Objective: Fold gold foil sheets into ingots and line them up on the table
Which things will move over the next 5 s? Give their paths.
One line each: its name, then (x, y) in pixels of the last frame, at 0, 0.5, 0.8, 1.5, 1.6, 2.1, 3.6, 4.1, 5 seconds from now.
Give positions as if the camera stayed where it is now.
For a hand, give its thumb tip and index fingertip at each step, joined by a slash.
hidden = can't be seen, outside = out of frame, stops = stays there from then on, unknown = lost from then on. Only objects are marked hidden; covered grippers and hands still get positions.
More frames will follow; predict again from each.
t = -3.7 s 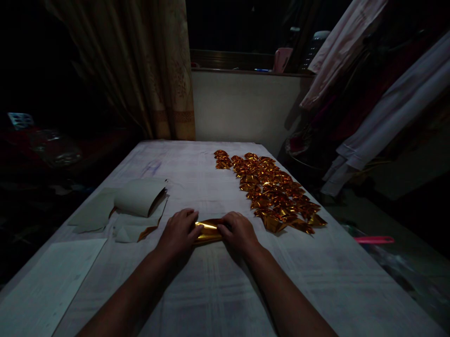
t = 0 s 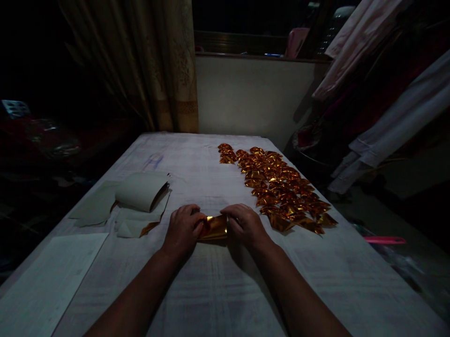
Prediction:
left hand: (199, 223)/(206, 220) (203, 223)/(207, 223) (205, 230)/(207, 226) (206, 235)/(207, 227) (207, 235)/(207, 228) (210, 238)/(207, 228) (195, 241)/(199, 224) (194, 240)/(198, 221) (207, 262)/(216, 242)
right hand: (229, 219)/(217, 215) (217, 244)/(214, 241) (221, 244)/(217, 240) (228, 257)/(220, 248) (233, 258)/(225, 248) (223, 228)/(220, 213) (231, 269)/(226, 243) (209, 242)/(205, 221) (223, 240)/(221, 221)

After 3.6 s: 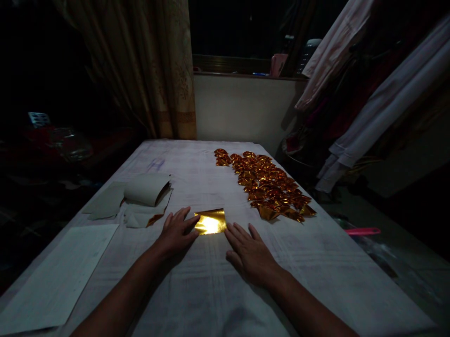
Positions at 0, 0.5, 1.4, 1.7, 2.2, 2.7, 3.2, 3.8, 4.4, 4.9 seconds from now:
left hand: (195, 232)/(198, 218) (194, 232)/(197, 216) (206, 247)/(213, 231) (203, 235)/(207, 231) (202, 227)/(202, 231) (201, 223)/(197, 229) (200, 222)/(195, 231) (201, 223)/(196, 231) (202, 223)/(205, 222) (202, 234)/(216, 228)
right hand: (226, 252)/(221, 231) (207, 230)/(204, 214) (219, 229)/(217, 214) (220, 229)/(217, 214) (223, 229)/(220, 229) (226, 225)/(225, 228) (227, 223)/(227, 227) (226, 221)/(226, 226) (227, 221)/(226, 219) (226, 221)/(226, 221)

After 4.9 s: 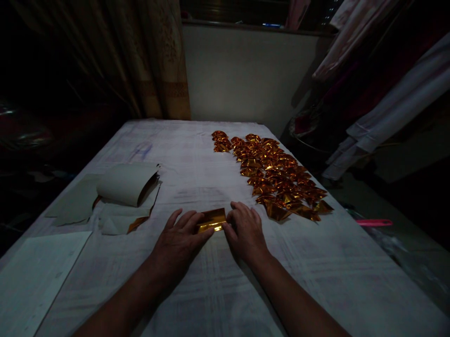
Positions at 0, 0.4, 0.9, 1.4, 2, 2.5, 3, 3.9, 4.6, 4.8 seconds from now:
gold foil sheet: (210, 221) (206, 221) (205, 220) (206, 221) (207, 220) (206, 220) (207, 219) (204, 229) (206, 234) (206, 234)
left hand: (198, 237)/(214, 230) (176, 239)/(196, 235) (180, 243)/(196, 237) (179, 244)/(196, 237) (201, 252)/(207, 234) (194, 232)/(190, 235) (189, 230)/(188, 225) (193, 225)/(191, 220) (196, 232)/(195, 225) (195, 232)/(192, 230)
right hand: (226, 221)/(226, 221) (227, 222)/(227, 222) (206, 246)/(198, 228) (218, 248)/(215, 224) (217, 249)/(215, 225) (223, 227)/(220, 230) (227, 225)/(222, 206) (228, 223)/(227, 198) (231, 220)/(226, 203) (229, 221)/(225, 203)

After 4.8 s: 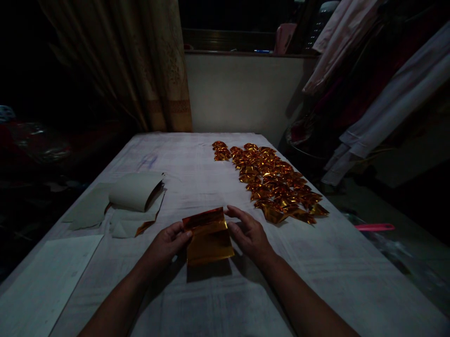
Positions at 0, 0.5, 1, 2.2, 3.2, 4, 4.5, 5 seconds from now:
gold foil sheet: (207, 236) (203, 244) (207, 261) (201, 236) (201, 236) (200, 233) (199, 235) (197, 236)
left hand: (198, 233)/(195, 233) (194, 227)/(195, 225) (212, 234)/(218, 204) (192, 255)/(202, 246) (194, 249)/(184, 259) (198, 257)/(210, 248) (179, 262)/(194, 255) (173, 265)/(191, 257)
right hand: (229, 224)/(225, 207) (233, 220)/(227, 207) (229, 231)/(217, 221) (223, 244)/(218, 244) (221, 238)/(222, 241) (222, 237)/(220, 229) (212, 248)/(205, 236) (223, 263)/(219, 235)

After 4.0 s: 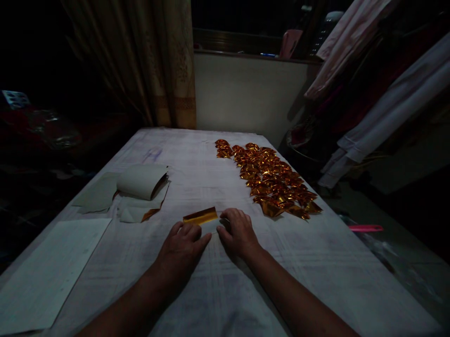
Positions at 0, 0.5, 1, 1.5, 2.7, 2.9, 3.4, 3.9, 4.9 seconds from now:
gold foil sheet: (202, 222) (201, 223) (199, 224) (197, 224) (196, 228) (194, 226) (203, 233) (212, 228) (211, 230)
left hand: (199, 243)/(210, 236) (182, 247)/(196, 241) (176, 249)/(193, 243) (164, 252)/(189, 242) (179, 246)/(179, 240) (180, 246)/(179, 245) (184, 222)/(182, 224) (199, 225)/(203, 215) (206, 249)/(207, 231)
right hand: (222, 227)/(220, 219) (212, 235)/(206, 224) (222, 249)/(219, 225) (214, 233)/(212, 219) (214, 234)/(210, 216) (213, 235)/(210, 217) (220, 220)/(220, 223) (225, 218)/(225, 210) (220, 236)/(217, 236)

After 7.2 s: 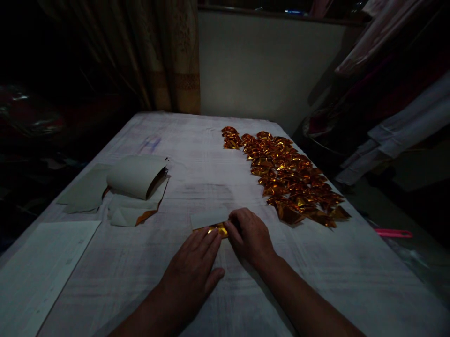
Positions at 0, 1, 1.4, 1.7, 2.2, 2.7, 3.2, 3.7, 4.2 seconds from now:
gold foil sheet: (212, 226) (213, 226) (215, 227) (215, 226) (211, 229) (220, 217) stops
left hand: (220, 266)/(224, 238) (220, 266)/(224, 238) (225, 267)/(228, 237) (224, 267)/(227, 237) (198, 278)/(204, 244) (206, 255)/(210, 230) (217, 243)/(219, 227) (210, 256)/(215, 228) (207, 229)/(210, 228)
right hand: (230, 221)/(230, 222) (229, 252)/(221, 230) (231, 252)/(226, 228) (223, 253)/(220, 226) (221, 254)/(221, 226) (212, 254)/(210, 225) (226, 243)/(228, 216) (226, 243)/(227, 217) (227, 230)/(225, 217)

